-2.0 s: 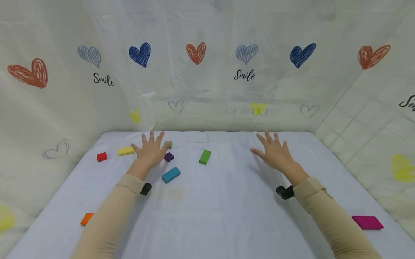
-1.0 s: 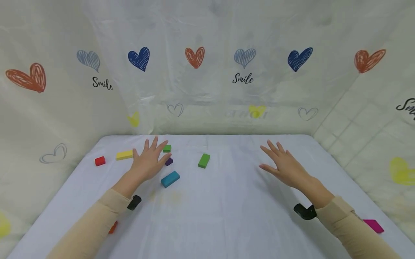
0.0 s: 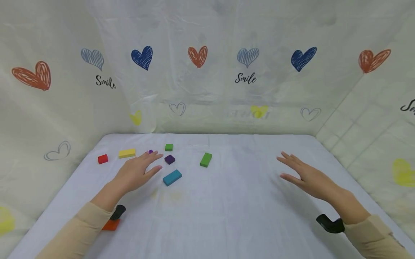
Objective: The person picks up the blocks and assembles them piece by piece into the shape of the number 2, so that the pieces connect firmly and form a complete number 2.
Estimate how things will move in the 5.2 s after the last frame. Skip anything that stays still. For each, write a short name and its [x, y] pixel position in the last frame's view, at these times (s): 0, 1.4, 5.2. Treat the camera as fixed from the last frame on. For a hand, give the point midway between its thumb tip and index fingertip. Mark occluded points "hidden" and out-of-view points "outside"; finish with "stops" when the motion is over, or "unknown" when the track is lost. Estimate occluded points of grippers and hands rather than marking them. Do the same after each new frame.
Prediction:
orange rectangular block: [111, 225] [111, 225] [120, 218]
magenta rectangular block: [375, 226] [375, 226] [366, 222]
left hand: [166, 162] [138, 189] [126, 217]
right hand: [285, 168] [318, 191] [364, 223]

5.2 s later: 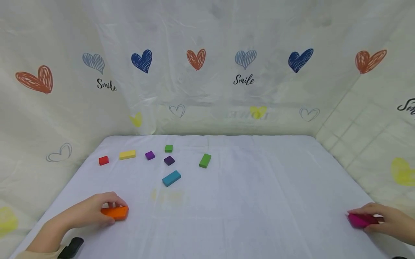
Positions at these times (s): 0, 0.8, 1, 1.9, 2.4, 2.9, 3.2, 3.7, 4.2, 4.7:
orange rectangular block: [115, 213] [127, 205] [130, 202] [139, 198] [145, 195] [150, 195] [156, 195] [164, 197] [173, 200] [180, 199]
magenta rectangular block: [362, 221] [349, 211] [345, 208] [332, 203] [320, 200] [307, 198] [300, 198] [290, 199] [281, 200] [273, 201]
left hand: [125, 216] [138, 209] [141, 207] [151, 202] [157, 199] [162, 198] [167, 198] [174, 200] [183, 203] [189, 202]
right hand: [363, 223] [353, 213] [348, 210] [335, 205] [323, 204] [309, 202] [303, 203] [292, 202] [282, 203] [275, 203]

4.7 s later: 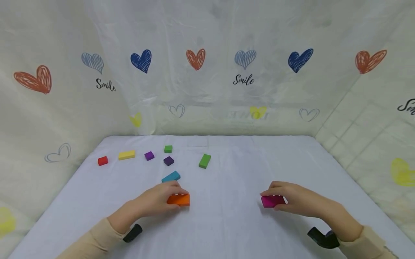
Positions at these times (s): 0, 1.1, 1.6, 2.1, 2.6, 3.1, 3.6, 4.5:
orange rectangular block: [179, 200] [189, 202] [192, 202] [194, 204] [198, 205] [198, 205] [197, 206] [195, 206]
magenta rectangular block: [272, 201] [249, 198] [238, 201] [230, 203] [225, 205] stops
left hand: [189, 203] [199, 205] [202, 206] [203, 208] [208, 209] [207, 209] [207, 210] [201, 208]
right hand: [274, 204] [252, 201] [241, 204] [232, 208] [228, 208] [226, 209] [226, 209] [230, 209]

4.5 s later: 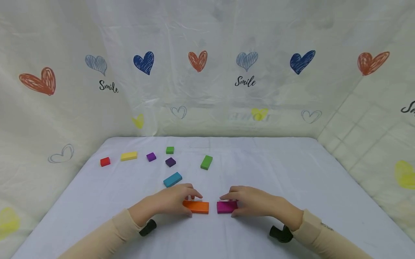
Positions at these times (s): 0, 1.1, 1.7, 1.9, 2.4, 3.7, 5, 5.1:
left hand: [203, 209] [197, 210] [198, 210] [198, 210] [198, 210] [198, 210] [189, 189] [185, 182]

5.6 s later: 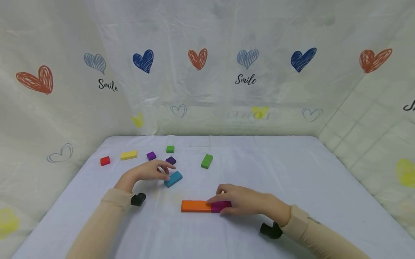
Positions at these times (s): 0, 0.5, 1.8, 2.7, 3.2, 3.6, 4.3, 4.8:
blue rectangular block: [173, 179] [174, 179] [183, 178] [188, 182] [191, 184] [193, 187] [193, 190] [194, 190]
left hand: [177, 175] [179, 177] [188, 179] [192, 182] [196, 185] [198, 187] [198, 191] [198, 187]

